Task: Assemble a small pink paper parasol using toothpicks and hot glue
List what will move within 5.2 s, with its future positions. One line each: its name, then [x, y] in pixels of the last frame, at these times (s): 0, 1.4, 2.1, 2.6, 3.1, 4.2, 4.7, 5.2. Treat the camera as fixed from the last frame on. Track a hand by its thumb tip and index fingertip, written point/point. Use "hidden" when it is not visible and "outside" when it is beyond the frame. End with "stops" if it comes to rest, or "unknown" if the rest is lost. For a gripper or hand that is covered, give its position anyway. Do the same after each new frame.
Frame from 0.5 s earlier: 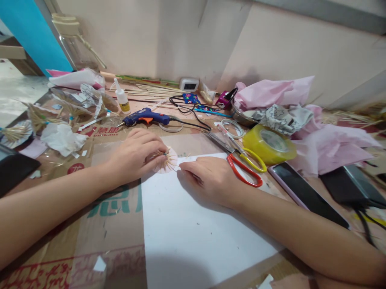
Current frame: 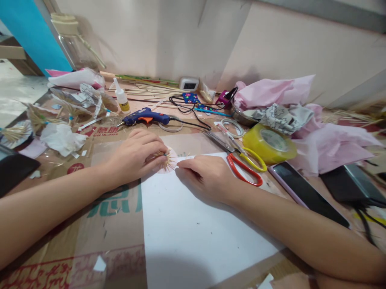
left hand: [167, 158]/[165, 155] [166, 163]/[168, 157] [166, 157]/[168, 156] [168, 157]/[164, 156] [170, 166]/[166, 158] [166, 163]/[165, 159] stops
right hand: [183, 168]/[179, 172] [181, 169]/[178, 174] [187, 169]/[182, 172] [188, 166]/[183, 169] [184, 169]/[179, 172] [186, 171]/[186, 179] [184, 169]/[180, 173] [183, 171]/[179, 175]

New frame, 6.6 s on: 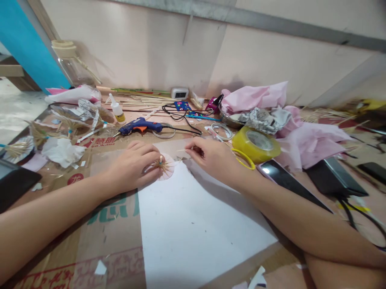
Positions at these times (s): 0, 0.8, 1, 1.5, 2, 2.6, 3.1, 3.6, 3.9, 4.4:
clear pen with red ink: hidden [215, 127] [214, 130] [221, 119] [238, 147] [197, 186] stops
right hand: [188, 151]/[187, 153] [223, 135]/[216, 137] [217, 139]/[214, 134] [221, 123]/[219, 135] [253, 137]/[222, 160] [173, 181]/[177, 181] [175, 179]/[174, 182] stops

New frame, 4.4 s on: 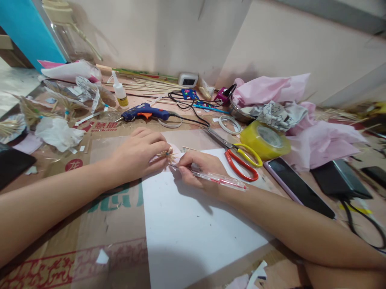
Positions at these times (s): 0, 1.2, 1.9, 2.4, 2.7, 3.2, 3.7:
blue hot glue gun: [144, 112] [144, 112] [144, 112] [144, 112] [144, 112] [142, 110] [201, 63]
clear pen with red ink: [210, 178] [279, 156] hidden hidden hidden hidden hidden
right hand: [180, 170]/[179, 173] [223, 142]/[218, 144] [278, 78]/[275, 119] [220, 127]/[213, 117] [183, 119]/[177, 108] [155, 118]/[152, 112] [205, 68]/[192, 84]

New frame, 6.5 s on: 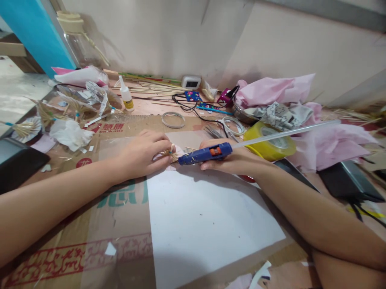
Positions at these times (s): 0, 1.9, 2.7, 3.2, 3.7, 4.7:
blue hot glue gun: hidden [206, 154] [226, 135] [248, 90] [216, 144] [204, 151]

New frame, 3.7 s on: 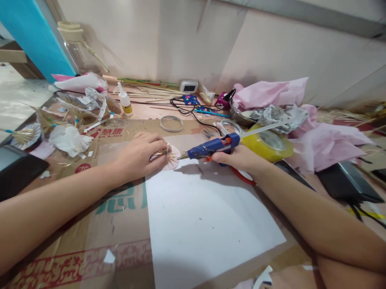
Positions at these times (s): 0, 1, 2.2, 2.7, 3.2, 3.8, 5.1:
blue hot glue gun: [213, 148] [203, 154] hidden [185, 86] [150, 117] stops
wooden toothpick: hidden hidden hidden hidden hidden [190, 150] [181, 161]
right hand: [206, 155]/[206, 156] [197, 164]/[202, 166] unknown

